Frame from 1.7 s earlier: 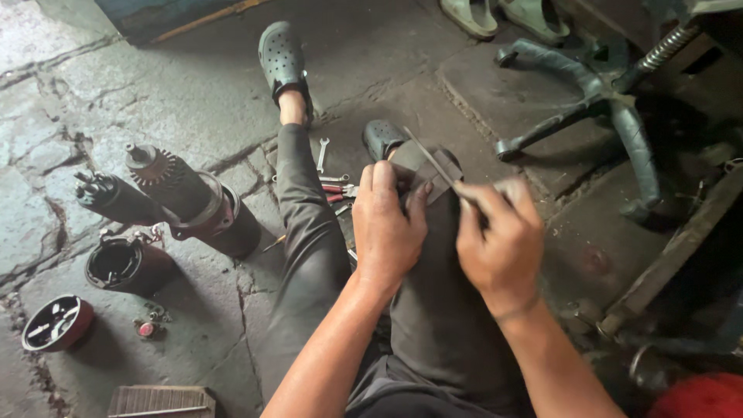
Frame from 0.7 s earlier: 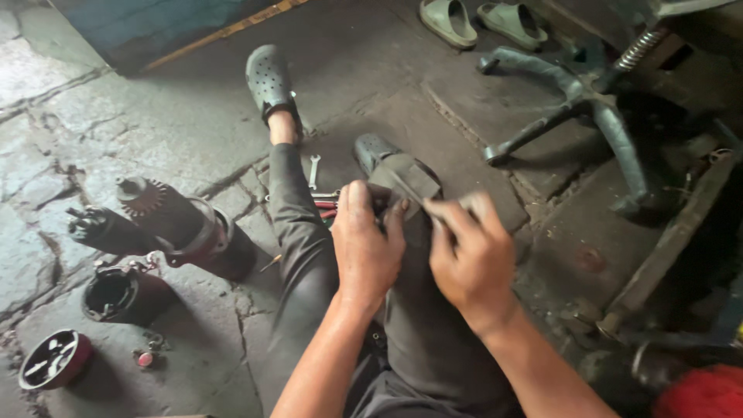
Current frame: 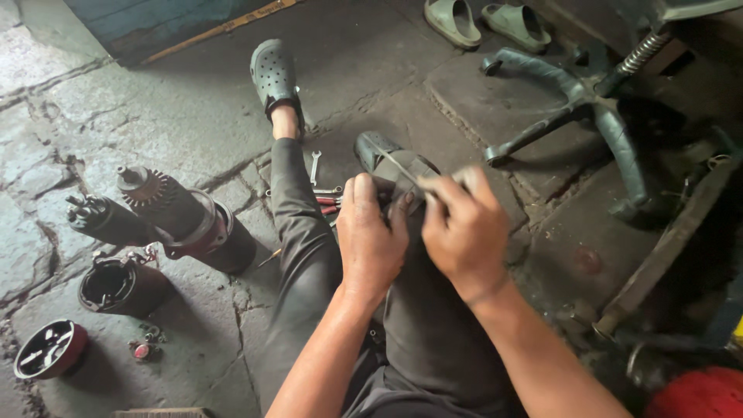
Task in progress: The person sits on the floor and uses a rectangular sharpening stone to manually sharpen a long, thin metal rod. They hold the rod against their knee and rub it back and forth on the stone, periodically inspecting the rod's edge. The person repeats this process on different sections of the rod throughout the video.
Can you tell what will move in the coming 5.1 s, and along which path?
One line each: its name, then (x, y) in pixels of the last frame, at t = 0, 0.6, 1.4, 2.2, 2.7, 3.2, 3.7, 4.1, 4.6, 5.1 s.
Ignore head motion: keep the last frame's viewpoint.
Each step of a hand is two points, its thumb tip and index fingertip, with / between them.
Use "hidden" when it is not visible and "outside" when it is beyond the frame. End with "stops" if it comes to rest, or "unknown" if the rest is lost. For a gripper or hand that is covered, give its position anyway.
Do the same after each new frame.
long thin metal rod: (403, 170) (401, 151) (419, 197) (419, 186) (425, 196) (426, 201) (414, 193) (409, 191) (407, 186) (415, 193)
right hand: (435, 196)/(424, 182) (435, 178)/(426, 166) (445, 217)/(436, 202) (444, 212)/(435, 196) (450, 219)/(442, 203) (450, 220)/(443, 204) (439, 218)/(431, 201) (436, 214)/(426, 199) (441, 214)/(429, 198) (443, 215)/(433, 200)

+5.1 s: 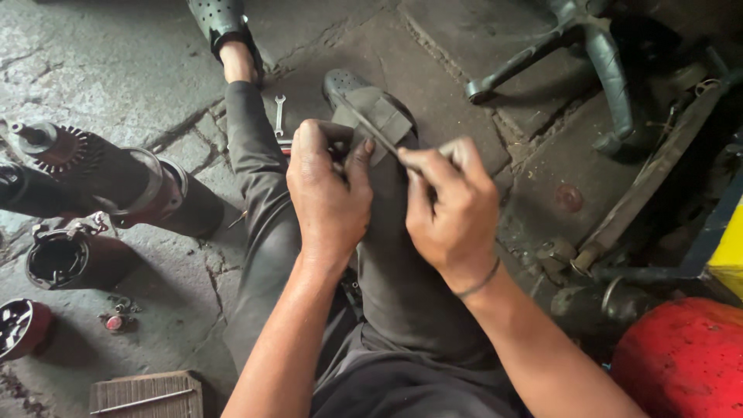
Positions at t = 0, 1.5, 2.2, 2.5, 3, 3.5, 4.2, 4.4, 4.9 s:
long thin metal rod: (381, 138) (358, 232) (329, 288) (345, 285) (347, 278) (349, 289) (337, 249) (343, 230) (370, 181)
dark rectangular abrasive piece: (384, 124) (368, 135) (368, 135) (368, 135) (368, 135) (368, 135) (375, 151) (416, 145) (416, 177)
left hand: (365, 141)/(344, 139) (347, 298)/(347, 304) (346, 373)/(347, 369) (335, 367)/(354, 376) (325, 346)/(336, 370) (317, 351)/(339, 381) (326, 302)/(341, 297) (330, 279)/(346, 280) (348, 210)/(349, 231)
right hand: (414, 163)/(401, 145) (369, 256)/(359, 236) (333, 295)/(318, 282) (349, 267)/(337, 268) (347, 272)/(337, 275) (386, 223)/(365, 231) (371, 163)/(390, 123) (412, 148)/(420, 130) (424, 161)/(423, 155)

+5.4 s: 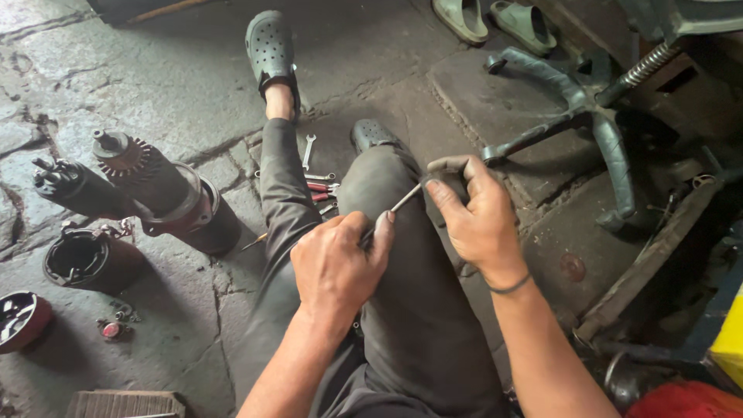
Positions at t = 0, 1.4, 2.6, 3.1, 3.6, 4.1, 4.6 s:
long thin metal rod: (398, 206) (399, 199) (404, 191) (404, 189) (404, 194) (402, 191) (409, 185)
dark rectangular abrasive piece: (445, 186) (444, 166) (442, 160) (435, 159) (430, 168) (426, 165) (449, 145)
left hand: (390, 215)/(361, 241) (387, 208)/(361, 239) (390, 202)/(366, 234) stops
right hand: (432, 180)/(437, 166) (420, 163)/(427, 158) (418, 163)/(423, 156) (414, 159)/(420, 153) (417, 163)/(422, 159) (415, 165)/(419, 158) (421, 160)/(426, 152)

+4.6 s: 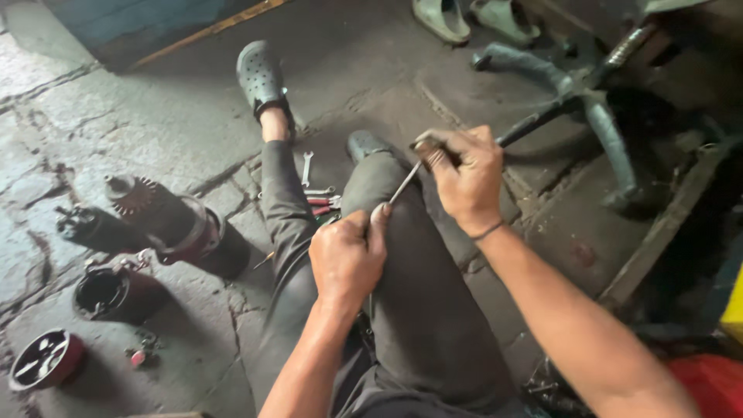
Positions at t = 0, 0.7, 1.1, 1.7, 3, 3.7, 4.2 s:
long thin metal rod: (401, 189) (396, 188) (381, 224) (446, 231) (407, 312) (370, 322) (376, 321)
dark rectangular abrasive piece: (430, 149) (420, 151) (489, 199) (336, 244) (398, 259) (391, 303) (417, 284)
left hand: (387, 208)/(366, 240) (382, 202)/(364, 231) (364, 258)/(363, 287) (402, 316)/(399, 332) (372, 359)/(392, 399) (344, 369)/(376, 395) (350, 366)/(388, 394)
right hand: (409, 165)/(412, 157) (412, 144)/(418, 135) (501, 172)/(485, 174) (318, 263)/(322, 256) (421, 272)/(400, 226) (377, 316)/(368, 295) (410, 296)/(410, 265)

